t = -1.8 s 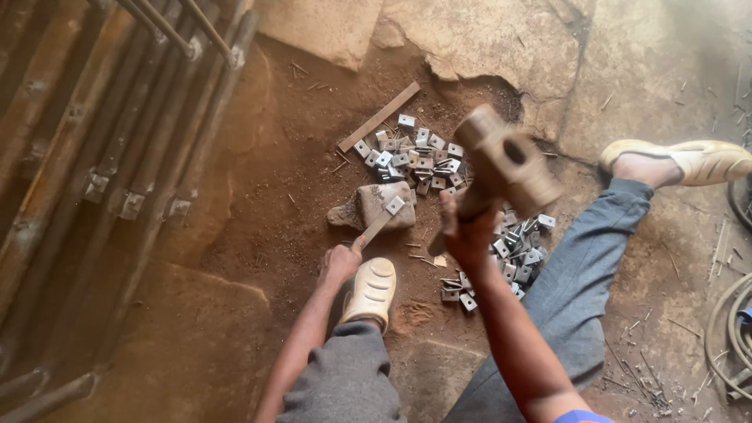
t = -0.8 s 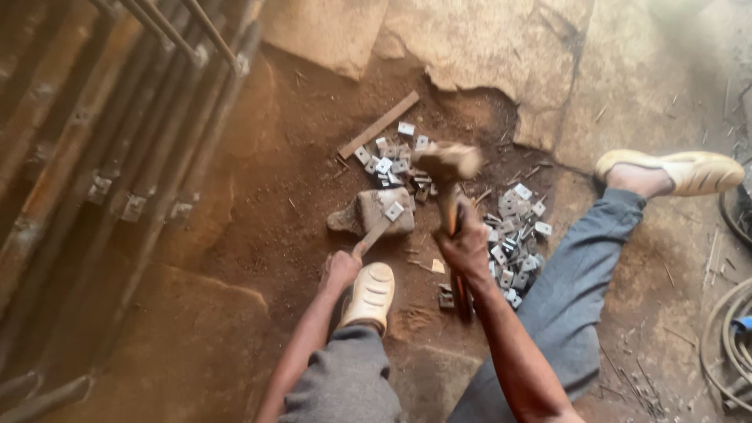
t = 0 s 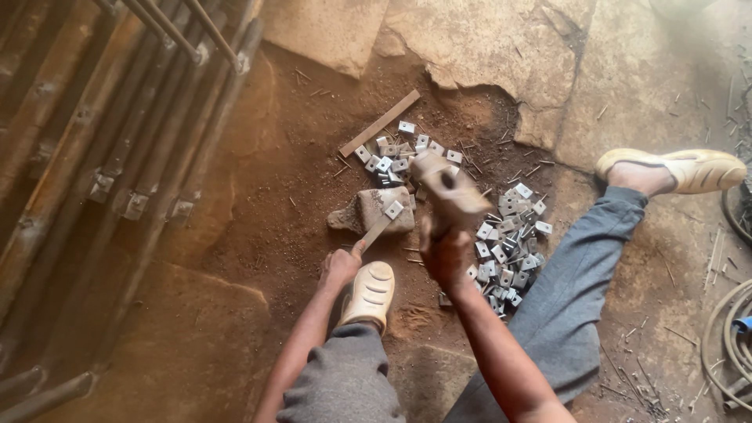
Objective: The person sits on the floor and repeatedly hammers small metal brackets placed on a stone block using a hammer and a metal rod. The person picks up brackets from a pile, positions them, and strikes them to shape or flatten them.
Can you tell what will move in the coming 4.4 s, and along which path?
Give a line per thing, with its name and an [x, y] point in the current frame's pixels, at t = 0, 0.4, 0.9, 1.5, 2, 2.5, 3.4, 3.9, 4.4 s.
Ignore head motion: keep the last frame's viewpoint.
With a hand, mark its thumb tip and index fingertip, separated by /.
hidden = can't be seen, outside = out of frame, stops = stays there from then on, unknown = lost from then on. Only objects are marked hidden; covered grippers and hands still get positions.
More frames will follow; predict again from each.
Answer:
sledge hammer with metal handle: [448, 200] [441, 284] [411, 342] stops
flat metal bar: [375, 231] [374, 234] [373, 220] [346, 225] [345, 223] [347, 228] [357, 237] [365, 226] [367, 226]
small metal bracket with hole: [394, 210] [394, 210] [398, 188] [366, 179] stops
small metal bracket with hole: hidden hidden hidden hidden [477, 250] [388, 204] [394, 208] [394, 203] [393, 201]
left hand: [363, 242]/[346, 260] [365, 248]/[358, 260] [348, 253]/[344, 245] [329, 256]/[327, 261] [330, 255]/[328, 260] [331, 254]/[325, 264] [339, 255]/[330, 272] [347, 231]/[331, 254] [353, 230]/[335, 249]
right hand: [429, 229]/[442, 207] [438, 328]/[442, 303] [437, 344]/[450, 321] [461, 290]/[465, 280] [454, 254]/[464, 251] [386, 220]/[396, 200] [400, 214]/[398, 215] [390, 213]/[391, 211] [418, 316]/[441, 307]

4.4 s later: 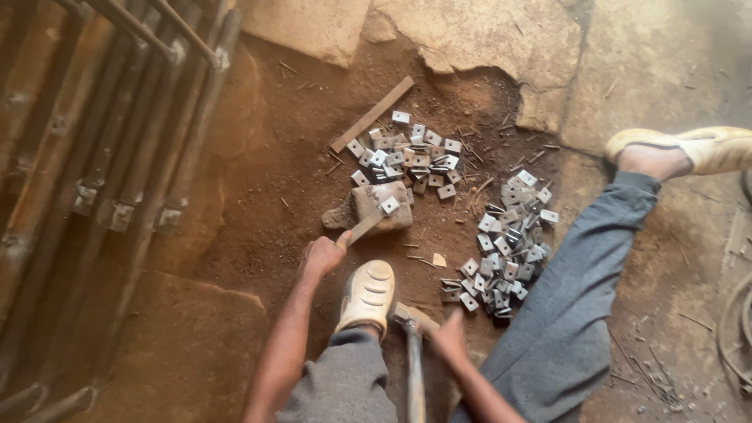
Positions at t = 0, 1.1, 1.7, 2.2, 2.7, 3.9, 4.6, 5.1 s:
sledge hammer with metal handle: [414, 335] [414, 197] [483, 183] [520, 144] [452, 160] [440, 162] [426, 199] [424, 198]
right hand: [419, 316]/[443, 306] [424, 216]/[430, 203] [442, 203]/[449, 190] [457, 192]/[475, 184] [435, 215]/[449, 200] [427, 213]/[442, 194] [425, 232]/[430, 220] [426, 233]/[428, 219]

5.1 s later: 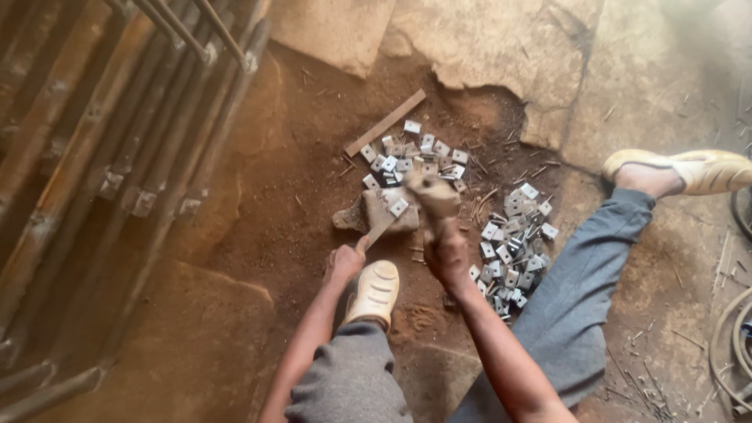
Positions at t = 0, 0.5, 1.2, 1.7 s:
sledge hammer with metal handle: [434, 202] [429, 329] stops
flat metal bar: [377, 230] [383, 217] [370, 207] [365, 227]
small metal bracket with hole: [398, 208] [407, 194] hidden hidden
left hand: [367, 234]/[351, 251] [369, 239]/[363, 243] [357, 237]/[353, 235] [349, 258]/[345, 260]
right hand: [433, 235]/[437, 222] [431, 364]/[436, 351] [457, 303]/[471, 291] [487, 233]/[506, 227]

